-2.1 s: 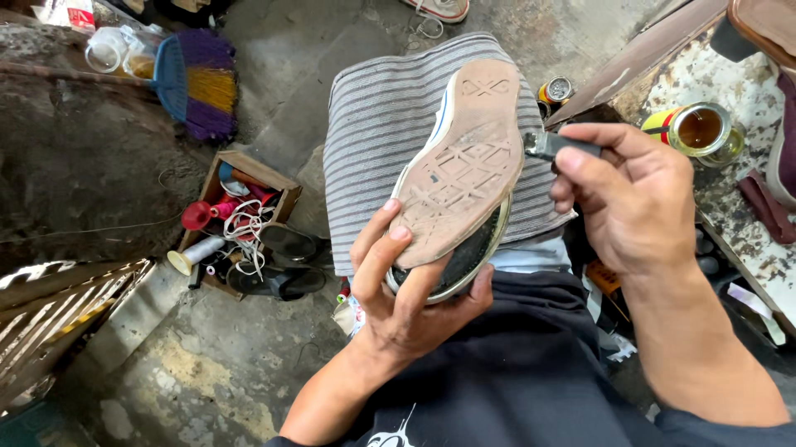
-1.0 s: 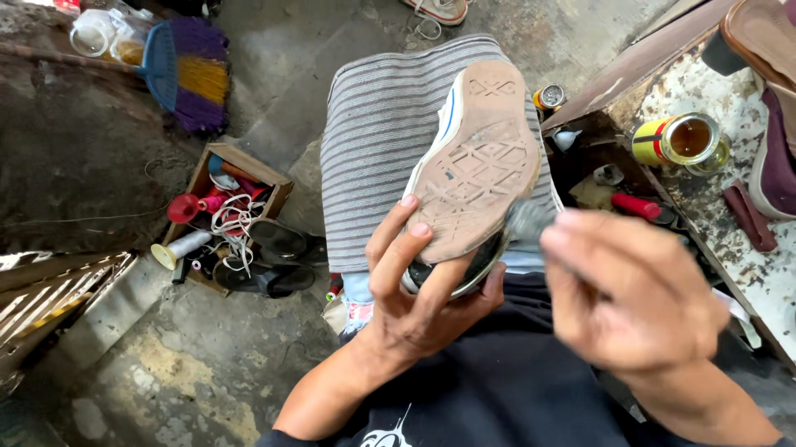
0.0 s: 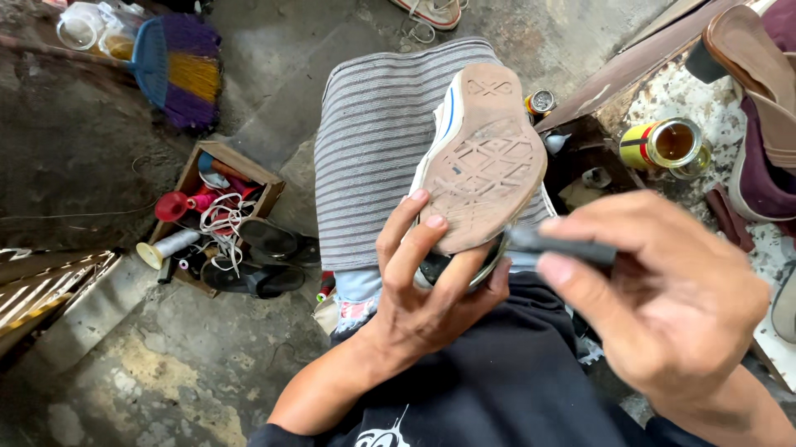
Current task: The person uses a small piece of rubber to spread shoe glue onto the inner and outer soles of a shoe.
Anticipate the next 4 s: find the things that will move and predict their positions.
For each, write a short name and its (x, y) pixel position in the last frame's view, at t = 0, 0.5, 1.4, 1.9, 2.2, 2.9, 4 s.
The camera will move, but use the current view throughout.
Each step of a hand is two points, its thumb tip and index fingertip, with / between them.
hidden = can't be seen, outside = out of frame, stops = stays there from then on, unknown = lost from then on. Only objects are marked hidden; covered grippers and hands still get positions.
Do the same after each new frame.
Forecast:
white sneaker with loose tan sole: (479, 169) (481, 169) (457, 169) (479, 165) (476, 166) (437, 92) (457, 90)
small black rubber piece: (560, 246) (559, 219) (531, 134) (524, 244) (531, 260) (735, 144) (722, 141)
left hand: (504, 254)/(484, 243) (501, 255)/(486, 242) (466, 253)/(414, 230) (504, 251)/(481, 243) (492, 259)/(473, 246) (467, 196)/(479, 183) (442, 154)/(447, 136)
right hand: (544, 256)/(553, 233) (558, 222)/(565, 209) (526, 134)/(531, 124) (532, 279)/(531, 253) (537, 275)/(543, 265) (738, 150)/(746, 129) (721, 137)/(746, 130)

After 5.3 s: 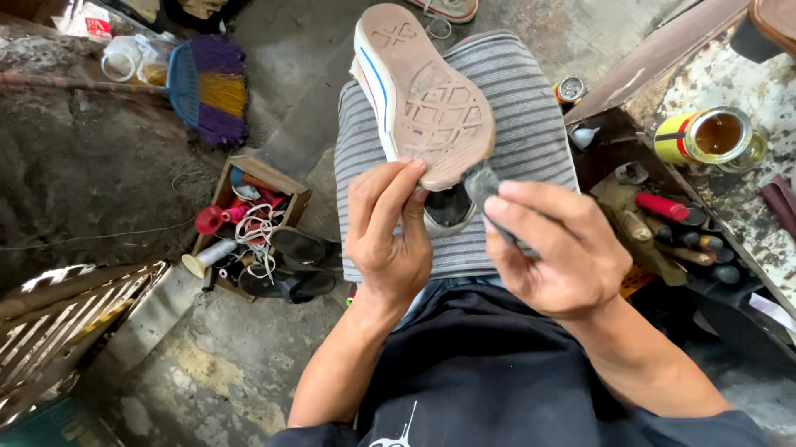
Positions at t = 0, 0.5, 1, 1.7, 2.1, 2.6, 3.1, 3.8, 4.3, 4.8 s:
white sneaker with loose tan sole: (425, 109) (431, 109) (436, 106) (445, 105) (447, 111) (446, 95) (323, 121) (421, 148) stops
small black rubber piece: (493, 201) (545, 177) (545, 172) (533, 196) (579, 184) (707, 158) (720, 144) (731, 132) (768, 128) (743, 163)
left hand: (414, 185)/(419, 169) (443, 182)/(449, 164) (445, 182)/(449, 162) (454, 181)/(458, 161) (488, 183)/(487, 167) (449, 120)/(465, 109) (253, 125)/(227, 114) (474, 145)/(511, 137) (488, 148)/(530, 128) (501, 141)/(491, 145)
right hand: (493, 225)/(493, 204) (536, 200)/(542, 184) (541, 188)/(547, 170) (535, 213)/(535, 201) (586, 187)/(589, 179) (693, 164)/(715, 141) outside (724, 134)/(729, 118) (766, 121)/outside (756, 166)/(761, 136)

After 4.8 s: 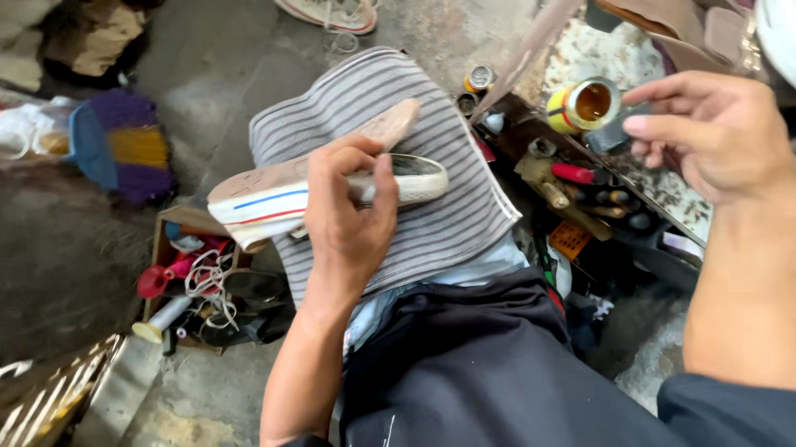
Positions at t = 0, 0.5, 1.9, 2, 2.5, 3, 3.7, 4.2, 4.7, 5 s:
white sneaker with loose tan sole: (311, 181) (298, 187) (289, 197) (285, 198) (304, 190) (312, 188) (308, 194) (310, 189) (317, 182) (324, 178)
small black rubber piece: (616, 128) (422, 179) (423, 179) (423, 180) (482, 140) (467, 148) (428, 158) (405, 154) (646, 78) (606, 97)
left hand: (383, 159)/(371, 165) (379, 194)/(353, 221) (365, 196)/(344, 215) (353, 200)/(335, 209) (371, 197)/(320, 174) (381, 202)/(322, 179) (390, 202)/(326, 183) (388, 198)/(323, 184) (432, 195)/(322, 175) (432, 189)/(322, 182)
right hand: (625, 128)/(624, 101) (433, 209)/(424, 201) (428, 197)/(416, 195) (430, 198)/(418, 196) (481, 145)/(492, 132) (467, 151)/(477, 136) (427, 156)/(425, 137) (402, 156)/(401, 138) (659, 78)/(673, 46) (607, 97)/(612, 77)

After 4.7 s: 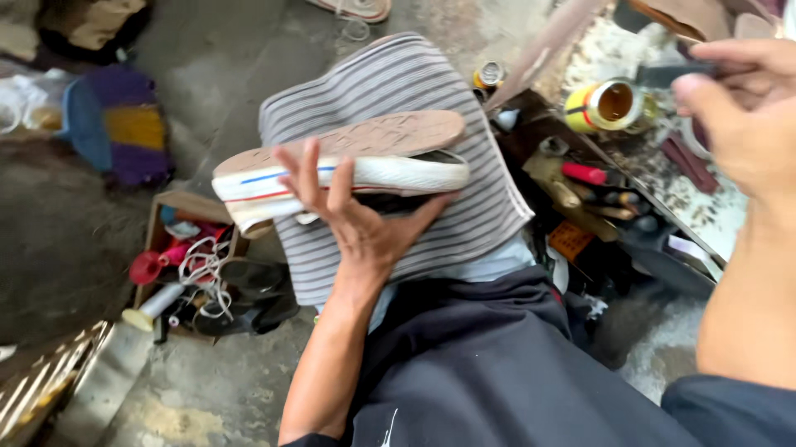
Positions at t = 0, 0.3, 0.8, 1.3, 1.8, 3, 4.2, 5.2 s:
white sneaker with loose tan sole: (338, 166) (344, 163) (345, 161) (337, 160) (319, 168) stops
small black rubber piece: (669, 76) (628, 94) (643, 88) (637, 121) (445, 162) (442, 154) (418, 173) (432, 169)
left hand: (452, 186)/(346, 159) (452, 179)/(344, 166) (420, 186)/(364, 166) (411, 179)/(367, 174) (388, 198)/(375, 176) (385, 187)/(375, 177) (389, 185)/(377, 171) (389, 179)/(365, 173)
right hand: (683, 76)/(700, 45) (629, 93)/(636, 73) (650, 80)/(670, 62) (656, 111)/(649, 85) (439, 162)/(440, 143) (432, 152)/(434, 137) (436, 182)/(437, 176) (443, 170)/(451, 173)

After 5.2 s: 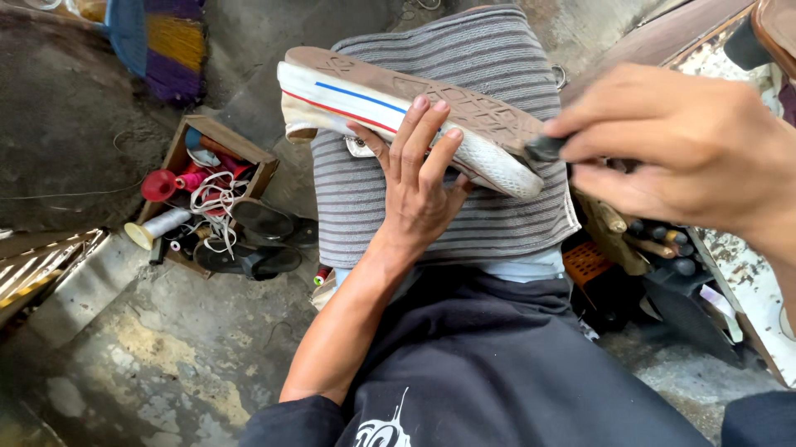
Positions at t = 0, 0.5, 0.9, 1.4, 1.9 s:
white sneaker with loose tan sole: (408, 119) (423, 119) (422, 117) (437, 126) (462, 143)
small black rubber piece: (547, 148) (596, 151) (589, 150) (677, 125) (679, 121)
left hand: (466, 153)/(455, 138) (473, 157)/(455, 135) (480, 158)/(455, 135) (476, 160)/(390, 114) (520, 248)/(364, 42)
right hand: (562, 153)/(566, 157) (608, 158)/(618, 163) (595, 158)/(597, 167) (651, 134)/(688, 139) (661, 149)/(701, 152)

